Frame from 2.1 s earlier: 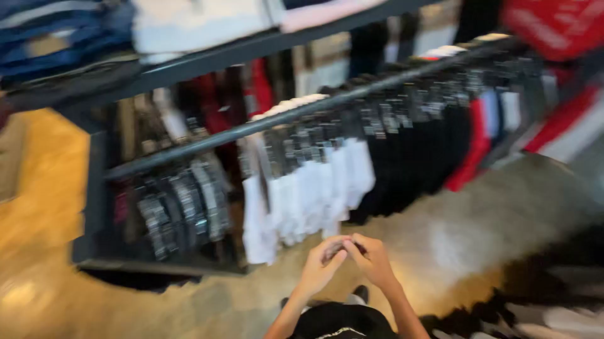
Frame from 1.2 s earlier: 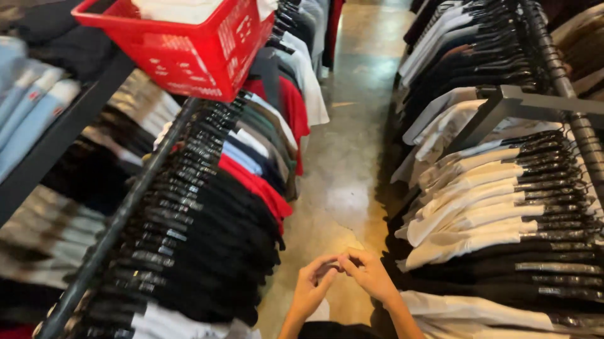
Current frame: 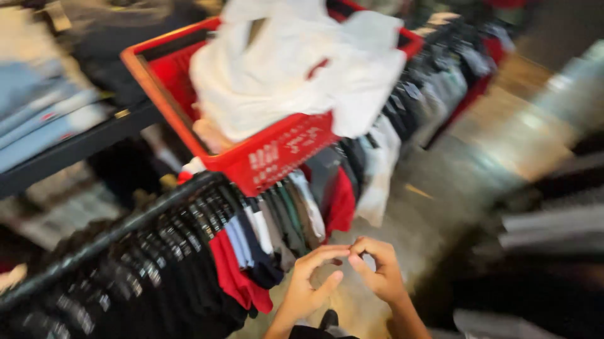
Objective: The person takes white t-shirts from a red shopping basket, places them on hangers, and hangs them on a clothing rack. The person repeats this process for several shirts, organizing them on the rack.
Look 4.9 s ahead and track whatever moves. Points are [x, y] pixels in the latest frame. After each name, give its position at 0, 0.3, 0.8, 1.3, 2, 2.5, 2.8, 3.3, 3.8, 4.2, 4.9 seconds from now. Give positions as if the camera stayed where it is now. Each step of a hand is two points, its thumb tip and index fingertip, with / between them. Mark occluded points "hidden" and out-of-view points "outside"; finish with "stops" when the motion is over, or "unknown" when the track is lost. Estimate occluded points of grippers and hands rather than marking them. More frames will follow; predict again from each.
white t-shirt with dark red logo: [293, 71] [293, 71] [293, 71] [293, 71] [329, 110] [323, 85] [324, 132] [333, 173] [343, 216] [283, 336] outside
left hand: [340, 275]/[345, 252] [338, 251]/[339, 216] [304, 152]/[313, 122] [272, 61]/[241, 24] [255, 66]/[246, 57] [277, 119]/[284, 90] [336, 228]/[351, 205] unknown
right hand: [349, 257]/[352, 258] [343, 230]/[343, 216] [363, 146]/[360, 113] [332, 10]/outside [315, 52]/[314, 17] [392, 55]/[392, 38] [439, 194]/[430, 180] unknown

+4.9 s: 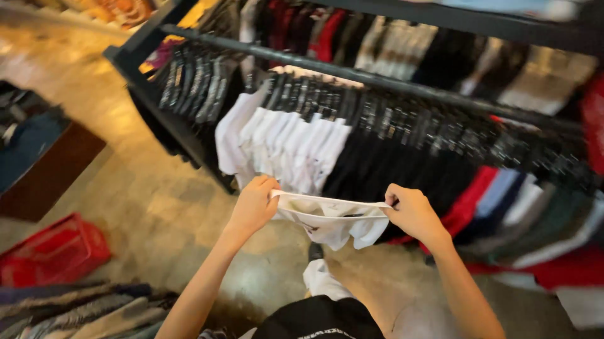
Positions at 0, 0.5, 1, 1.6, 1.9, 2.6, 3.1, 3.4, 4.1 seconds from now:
white t-shirt with dark red logo: [330, 218] [282, 185] [232, 183] [189, 150] [186, 152] [176, 148] [191, 146] [203, 155] [201, 143]
black plastic hanger: hidden [238, 89] [238, 89] [244, 99] [239, 101] [262, 139] [273, 151] [290, 160] [265, 181]
left hand: [276, 195]/[278, 190] [237, 171]/[234, 172] [207, 153]/[206, 156] [180, 135]/[186, 137] [186, 130]/[190, 130] [180, 102]/[181, 103] [191, 111]/[191, 108] [208, 117]/[211, 114] [243, 168]/[247, 154]
right hand: [385, 207]/[389, 202] [315, 166]/[308, 153] [249, 157]/[245, 152] [241, 107]/[247, 110] [246, 101]/[247, 102] [280, 163]/[277, 173] [288, 170]/[294, 180] [303, 182]/[309, 188] [256, 191]/[261, 185]

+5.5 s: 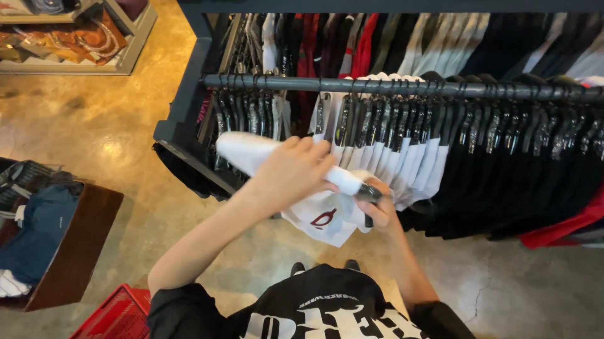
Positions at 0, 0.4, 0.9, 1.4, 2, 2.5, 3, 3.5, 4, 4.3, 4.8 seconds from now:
white t-shirt with dark red logo: [311, 193] [290, 204] [276, 212] [298, 214] [354, 223] [343, 256] [350, 254] [352, 237] [356, 238] [357, 238] [362, 239]
black plastic hanger: [363, 190] [333, 164] [299, 164] [327, 186] [358, 194] [349, 237] [360, 238] [373, 225] [370, 222] [375, 220] [378, 209]
white t-shirt with dark print on hanger: [319, 127] [319, 127] [319, 127] [319, 127] [319, 127] [319, 127] [329, 139] [293, 146] [266, 130] stops
white t-shirt with yellow print on hanger: [338, 146] [338, 146] [338, 146] [338, 146] [338, 146] [338, 146] [338, 146] [338, 146] [338, 133] [317, 144] [299, 145]
left hand: [331, 190]/[323, 165] [289, 180]/[264, 169] [254, 184]/[222, 181] [297, 198]/[278, 186] [297, 210]/[296, 202] [297, 225]/[303, 216] [328, 159]/[318, 145] [283, 162]/[275, 165] [349, 157]/[336, 144] [315, 160]/[304, 157] [295, 159]/[286, 154]
right hand: [365, 207]/[358, 186] [388, 180]/[365, 174] [355, 194]/[363, 181] [336, 199]/[349, 186] [363, 208]/[363, 190] [346, 252]/[357, 244] [350, 245]/[365, 245] [363, 229]/[372, 233] [361, 229]/[375, 236] [366, 226]/[378, 235] [373, 215]/[382, 231]

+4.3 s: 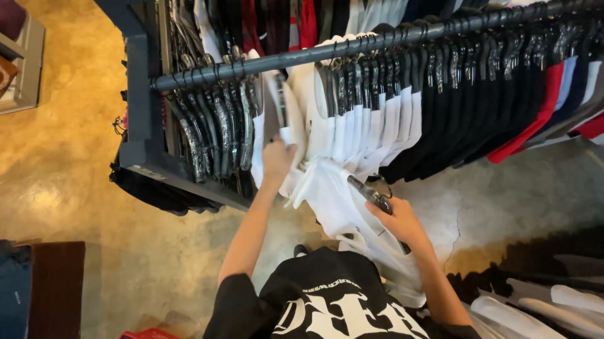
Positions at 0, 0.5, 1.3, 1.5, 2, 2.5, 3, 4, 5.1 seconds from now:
white t-shirt with dark red logo: [354, 217] [355, 216] [348, 217] [320, 189] [294, 141] [302, 135] [292, 143] [313, 151] [313, 151]
black plastic hanger: [376, 198] [369, 186] [356, 189] [329, 153] [309, 84] [311, 81] [280, 96] [307, 86] [307, 86]
white t-shirt with dark print on hanger: [260, 137] [260, 137] [260, 137] [260, 137] [260, 137] [260, 137] [253, 131] [279, 127] [292, 140]
white t-shirt with yellow print on hanger: [288, 127] [270, 132] [270, 129] [268, 129] [268, 129] [268, 129] [272, 137] [290, 131] [305, 143]
left hand: [294, 146]/[281, 145] [274, 149]/[263, 145] [271, 153]/[258, 140] [267, 157]/[256, 144] [264, 161]/[258, 145] [270, 144]/[252, 125] [284, 131]/[249, 113] [292, 132]/[274, 106] [316, 137]/[290, 112]
right hand: [369, 205]/[380, 212] [371, 193]/[381, 206] [354, 192]/[361, 198] [329, 158]/[334, 159] [302, 85]/[307, 92] [303, 86]/[310, 97] [288, 106]/[299, 92] [300, 110]/[305, 100] [342, 139]/[339, 138]

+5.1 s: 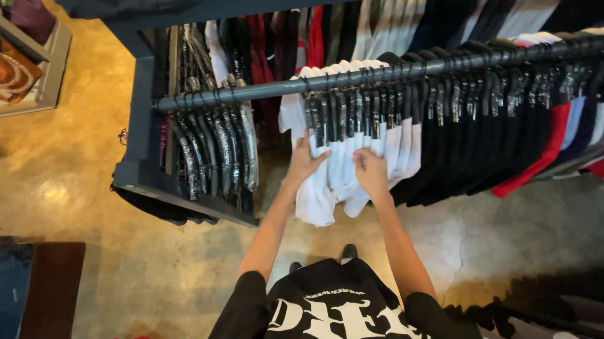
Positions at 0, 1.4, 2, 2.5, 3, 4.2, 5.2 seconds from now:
left hand: [329, 154]/[303, 128] outside outside outside outside outside outside
right hand: [356, 157]/[353, 155] [602, 293]/[591, 292] outside outside outside outside outside

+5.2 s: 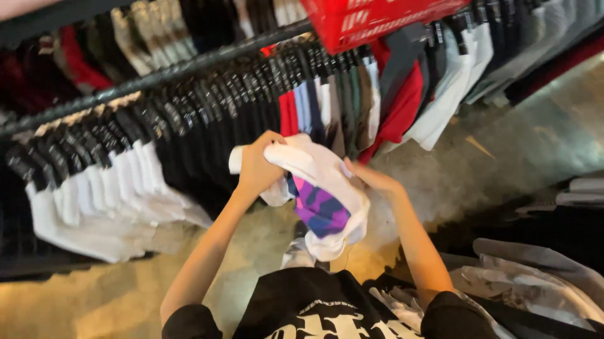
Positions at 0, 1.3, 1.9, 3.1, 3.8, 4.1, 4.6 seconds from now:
white t-shirt with purple camo print: [316, 198] [197, 253] [175, 263] [74, 258] [57, 274] [24, 280] outside
left hand: [288, 156]/[284, 143] [177, 222]/[169, 222] [179, 273]/[170, 261] [31, 277]/[19, 276] outside/[1, 280] outside/[9, 258] outside
right hand: [346, 162]/[339, 166] [206, 243]/[199, 203] [177, 211]/[176, 207] [70, 234]/[75, 231] [65, 244]/[68, 235] [36, 210]/[61, 190] [72, 198]/[81, 185]

